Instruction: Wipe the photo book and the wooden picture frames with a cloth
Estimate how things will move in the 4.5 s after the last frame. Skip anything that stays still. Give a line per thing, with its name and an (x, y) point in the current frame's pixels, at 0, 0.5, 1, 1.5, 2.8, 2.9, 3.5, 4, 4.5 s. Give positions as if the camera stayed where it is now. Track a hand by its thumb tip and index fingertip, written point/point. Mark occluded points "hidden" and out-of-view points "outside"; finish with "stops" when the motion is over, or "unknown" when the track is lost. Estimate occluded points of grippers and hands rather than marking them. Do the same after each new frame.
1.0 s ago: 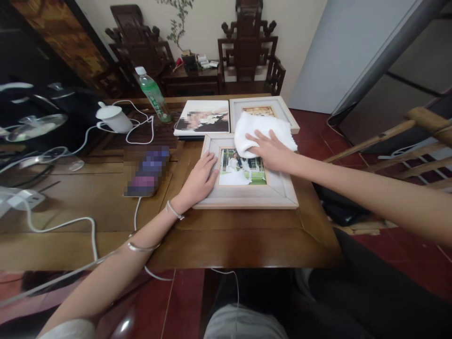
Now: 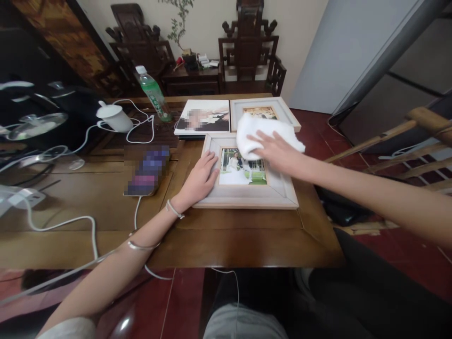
white folded cloth: (268, 136) (260, 166) (258, 159) (258, 154) (253, 179) (252, 189) (250, 133) (252, 177) (245, 163)
right hand: (270, 158)/(244, 155) (267, 186)/(238, 189) (265, 179)/(236, 179) (263, 175)/(236, 177) (257, 200)/(233, 208) (256, 210)/(234, 218) (252, 156)/(229, 152) (254, 202)/(231, 208) (245, 185)/(222, 187)

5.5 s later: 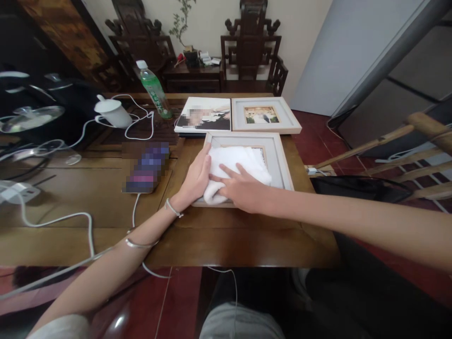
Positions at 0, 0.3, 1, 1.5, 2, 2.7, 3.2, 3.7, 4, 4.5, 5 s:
white folded cloth: (237, 169) (236, 141) (250, 130) (298, 143) (299, 155) (302, 176) (277, 150) (275, 153) (274, 187) (271, 140) (274, 171)
left hand: (210, 155)/(213, 143) (216, 160)/(217, 145) (218, 166)/(222, 158) (217, 165)/(221, 157) (216, 166)/(221, 158) (211, 170)/(221, 156) (218, 168)/(220, 157) stops
right hand: (236, 191)/(218, 197) (234, 159)/(218, 161) (245, 148)/(231, 147) (292, 161)/(276, 161) unknown

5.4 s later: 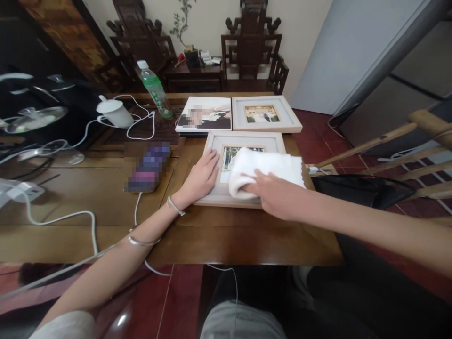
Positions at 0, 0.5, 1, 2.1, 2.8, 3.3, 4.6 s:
white folded cloth: (266, 172) (263, 146) (259, 189) (258, 185) (255, 138) (254, 186) (260, 186)
right hand: (267, 194)/(240, 192) (261, 167)/(240, 162) (262, 210)/(233, 212) (259, 207)/(235, 210) (251, 160)/(234, 157) (249, 208)/(235, 216) (261, 209)/(239, 214)

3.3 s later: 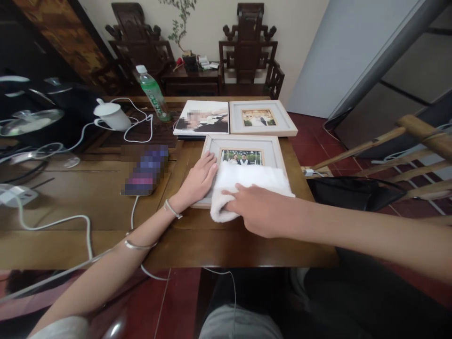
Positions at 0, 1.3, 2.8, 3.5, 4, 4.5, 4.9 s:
white folded cloth: (251, 188) (257, 188) (266, 179) (288, 179) (245, 179) (267, 187) (253, 184)
right hand: (246, 211)/(232, 218) (258, 211)/(236, 216) (257, 206)/(242, 206) (272, 205)/(263, 207) (232, 207)/(225, 207) (263, 215)/(246, 213) (249, 207)/(236, 214)

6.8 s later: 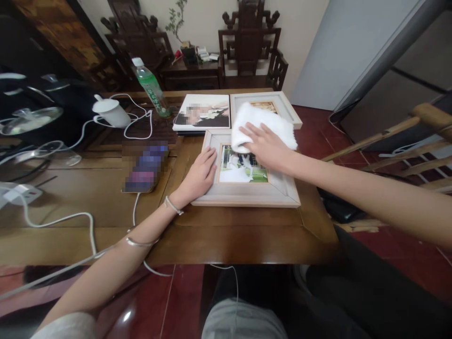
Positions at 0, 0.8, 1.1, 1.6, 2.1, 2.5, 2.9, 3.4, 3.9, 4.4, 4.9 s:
white folded cloth: (263, 129) (293, 129) (309, 164) (286, 140) (277, 153) (269, 183) (265, 129) (260, 184) (253, 143) (253, 166) (240, 171)
right hand: (257, 151)/(241, 147) (282, 146)/(270, 147) (295, 186)/(281, 187) (281, 157)/(262, 154) (271, 175)/(256, 173) (266, 207)/(243, 203) (263, 153)/(243, 144) (259, 208)/(237, 213) (250, 164)/(227, 158) (251, 189)/(229, 189) (235, 198)/(220, 200)

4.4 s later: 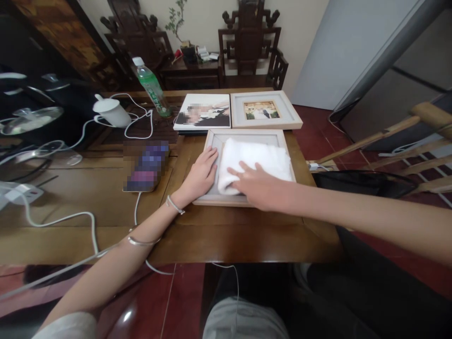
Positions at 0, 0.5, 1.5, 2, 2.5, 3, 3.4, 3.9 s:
white folded cloth: (254, 165) (241, 170) (231, 126) (286, 130) (287, 158) (283, 146) (266, 182) (269, 133)
left hand: (216, 165)/(222, 153) (215, 156)/(221, 147) (211, 167)/(227, 161) (209, 169)/(225, 160) (220, 167)/(225, 157) stops
right hand: (252, 188)/(230, 188) (236, 197)/(221, 199) (223, 146)/(216, 144) (275, 147)/(267, 149) (277, 176)/(261, 175) (274, 170)/(260, 165) (263, 204)/(238, 206) (269, 159)/(251, 155)

